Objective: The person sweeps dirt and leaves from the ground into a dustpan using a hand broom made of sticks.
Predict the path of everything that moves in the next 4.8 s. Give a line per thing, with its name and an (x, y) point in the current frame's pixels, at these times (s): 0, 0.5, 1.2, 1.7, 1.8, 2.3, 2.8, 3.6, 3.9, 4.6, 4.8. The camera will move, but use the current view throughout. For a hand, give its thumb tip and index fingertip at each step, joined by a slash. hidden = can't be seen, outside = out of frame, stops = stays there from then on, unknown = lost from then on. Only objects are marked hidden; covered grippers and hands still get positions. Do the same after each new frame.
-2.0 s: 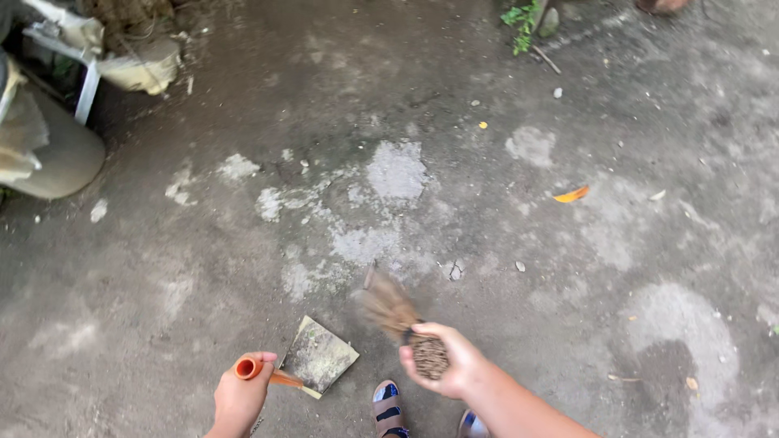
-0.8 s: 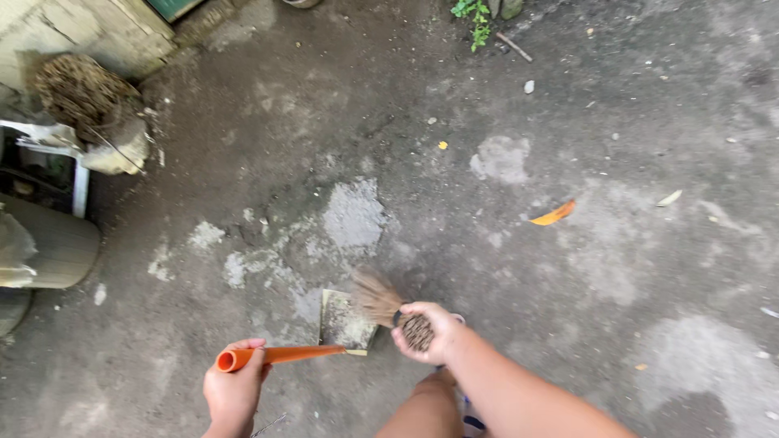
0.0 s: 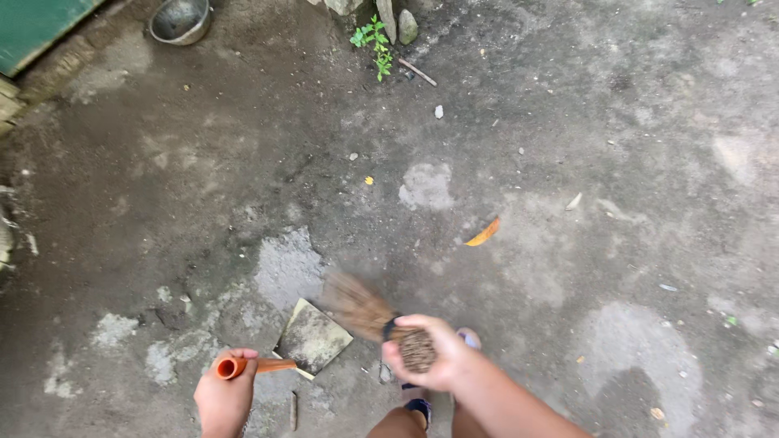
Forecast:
stick hand broom: (377, 321) (537, 233) (354, 138) (534, 144) (517, 137) (458, 117) (646, 61) (603, 10) outside outside outside
dustpan with orange handle: (309, 342) (348, 261) (330, 181) (335, 154) (338, 146) (399, 98) (498, 54) (496, 3) outside outside outside
left hand: (254, 362)/(253, 357) (279, 282)/(280, 278) (300, 169)/(300, 167) (284, 143)/(284, 143) (293, 137)/(293, 136) (357, 89)/(357, 89) (447, 27)/(446, 27) outside outside outside outside
right hand: (400, 319)/(392, 335) (584, 224)/(566, 220) (372, 138)/(364, 149) (544, 144)/(538, 149) (514, 143)/(510, 150) (481, 114)/(465, 128) (645, 69)/(644, 74) (603, 8)/(590, 21) outside outside outside

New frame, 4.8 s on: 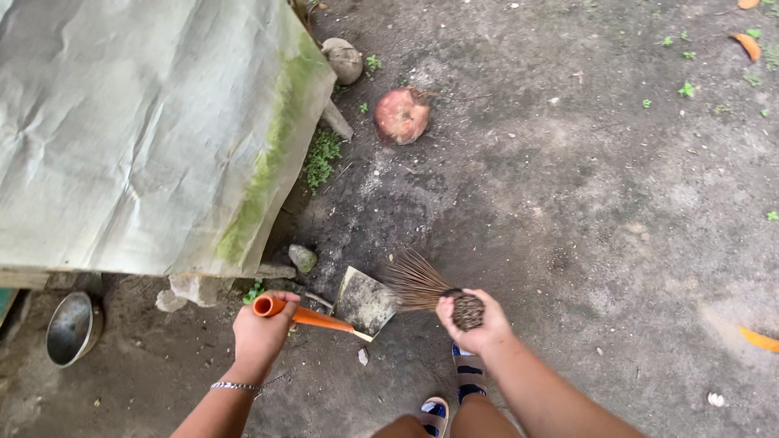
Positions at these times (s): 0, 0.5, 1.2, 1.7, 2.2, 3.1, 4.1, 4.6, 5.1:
stick hand broom: (436, 292) (667, 296) outside outside outside outside outside outside outside
dustpan with orange handle: (360, 307) (409, 234) (541, 262) (579, 370) (652, 360) (688, 331) outside outside outside
left hand: (293, 305)/(296, 300) (343, 199)/(348, 195) (531, 216)/(534, 216) (642, 275)/(656, 270) (735, 286)/(755, 284) outside outside outside outside
right hand: (466, 287)/(447, 294) (644, 314)/(639, 310) outside outside outside outside outside outside outside

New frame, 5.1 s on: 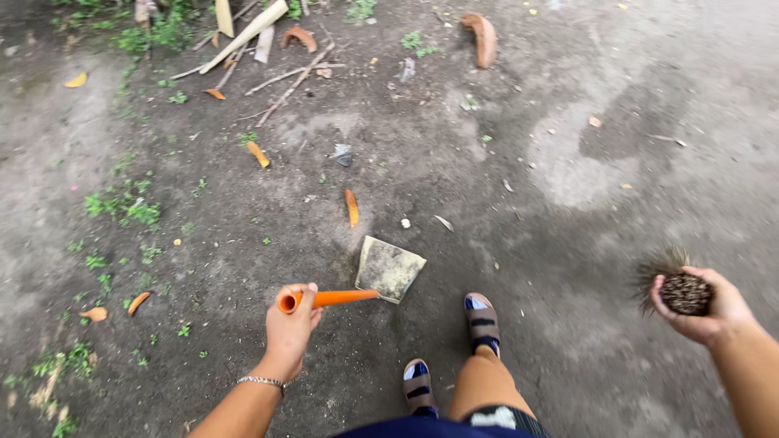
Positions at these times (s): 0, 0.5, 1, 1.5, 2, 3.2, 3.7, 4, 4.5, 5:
stick hand broom: (676, 287) (448, 215) (715, 196) (425, 163) (604, 163) (686, 120) (527, 57) (678, 69) (476, 31) (675, 27)
dustpan with orange handle: (386, 273) (393, 246) (392, 167) (363, 110) (261, 93) (426, 67) (436, 49) (442, 19) (432, 18) outside
left hand: (313, 285)/(313, 290) (340, 253)/(337, 259) (327, 170)/(328, 176) (279, 144)/(282, 146) (208, 119)/(209, 121) (382, 46)/(384, 50) (390, 17)/(392, 20) outside (409, 4)/(407, 13) outside
right hand: (685, 268)/(676, 272) (493, 214)/(475, 229) (742, 163)/(720, 181) (440, 154)/(434, 170) (640, 160)/(620, 176) (693, 102)/(684, 109) (565, 56)/(549, 76) (693, 57)/(680, 79) (498, 29)/(491, 45) (743, 22)/(702, 39)

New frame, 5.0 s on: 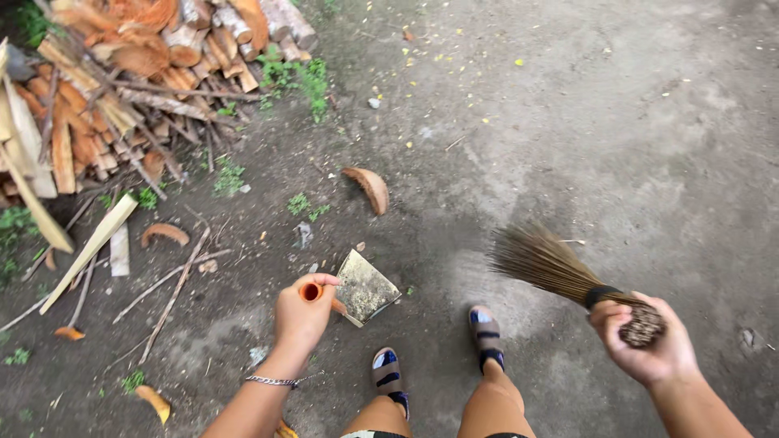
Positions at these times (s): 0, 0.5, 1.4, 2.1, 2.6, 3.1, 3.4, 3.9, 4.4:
stick hand broom: (575, 282) (682, 246) (645, 182) (561, 164) (473, 152) (239, 215) (299, 150) (430, 129) (504, 132)
dustpan with orange handle: (363, 290) (451, 226) (473, 200) (457, 212) (357, 219) (271, 258) (255, 275) (302, 231) (391, 150)
left hand: (334, 287)/(338, 287) (396, 233)/(401, 231) (435, 207)/(437, 206) (394, 231)/(395, 225) (288, 266)/(291, 258) (209, 295)/(212, 288) (183, 281)/(188, 279) (176, 181)/(168, 183) (267, 81)/(278, 85)
right hand: (641, 299)/(604, 297) (688, 225)/(678, 235) (631, 168)/(627, 177) (589, 166)/(575, 182) (462, 144)/(462, 153) (281, 182)/(278, 209) (322, 130)/(318, 154) (462, 96)/(444, 104) (543, 105)/(521, 108)

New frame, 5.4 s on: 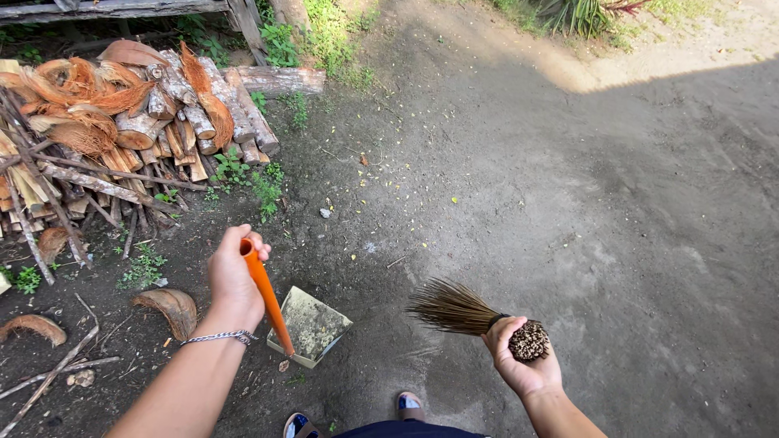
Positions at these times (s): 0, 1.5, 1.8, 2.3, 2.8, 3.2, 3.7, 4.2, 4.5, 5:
stick hand broom: (481, 320) (543, 253) (524, 246) (474, 235) (495, 213) (445, 224) (452, 203) (487, 195) (434, 182) (531, 167)
dustpan with orange handle: (306, 328) (412, 217) (392, 231) (400, 229) (380, 233) (368, 250) (373, 245) (388, 216) (395, 206) (393, 195)
left hand: (245, 226)/(246, 241) (327, 157)/(333, 170) (325, 187)/(344, 207) (299, 227)/(323, 241) (299, 214)/(317, 227) (272, 236)/(302, 250) (296, 218)/(320, 240) (323, 201)/(345, 221) (331, 184)/(356, 204) (321, 179)/(346, 197)
right hand: (523, 324)/(477, 328) (568, 245)/(554, 250) (542, 243)/(533, 255) (467, 225)/(463, 234) (516, 214)/(507, 226) (435, 223)/(435, 232) (471, 207)/(463, 218) (484, 189)/(482, 198) (446, 178)/(444, 189) (534, 158)/(532, 163)

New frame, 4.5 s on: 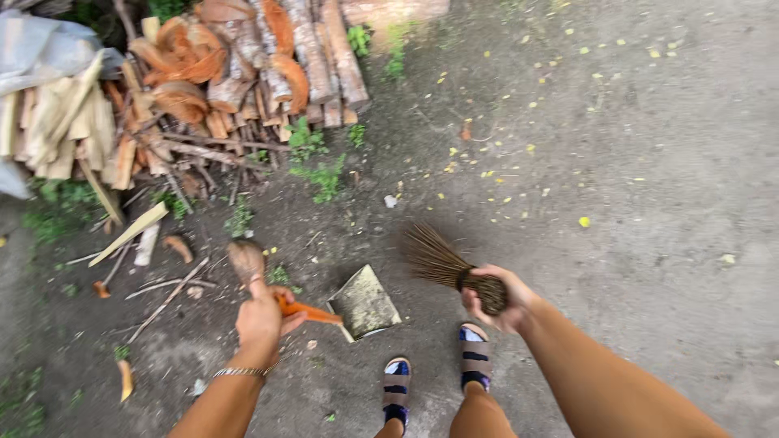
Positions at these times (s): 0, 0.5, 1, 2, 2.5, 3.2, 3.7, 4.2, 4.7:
stick hand broom: (453, 269) (719, 267) (418, 235) (704, 287) (745, 252) outside outside (599, 124) (672, 76)
dustpan with orange handle: (360, 305) (384, 272) (370, 277) (402, 264) (481, 244) (482, 180) (436, 156) (456, 160) (452, 154)
left hand: (256, 279)/(293, 302) (265, 256)/(303, 275) (233, 275)/(273, 288) (378, 219)/(372, 228) (368, 169)/(370, 185) (396, 130)/(392, 152) (398, 143)/(393, 157) (405, 170)/(401, 178) (414, 181)/(411, 190)
right hand: (474, 270)/(466, 285) (736, 254)/(729, 257) (427, 233)/(423, 246) outside/(743, 309) outside outside outside (599, 111)/(589, 125) (713, 65)/(688, 81)

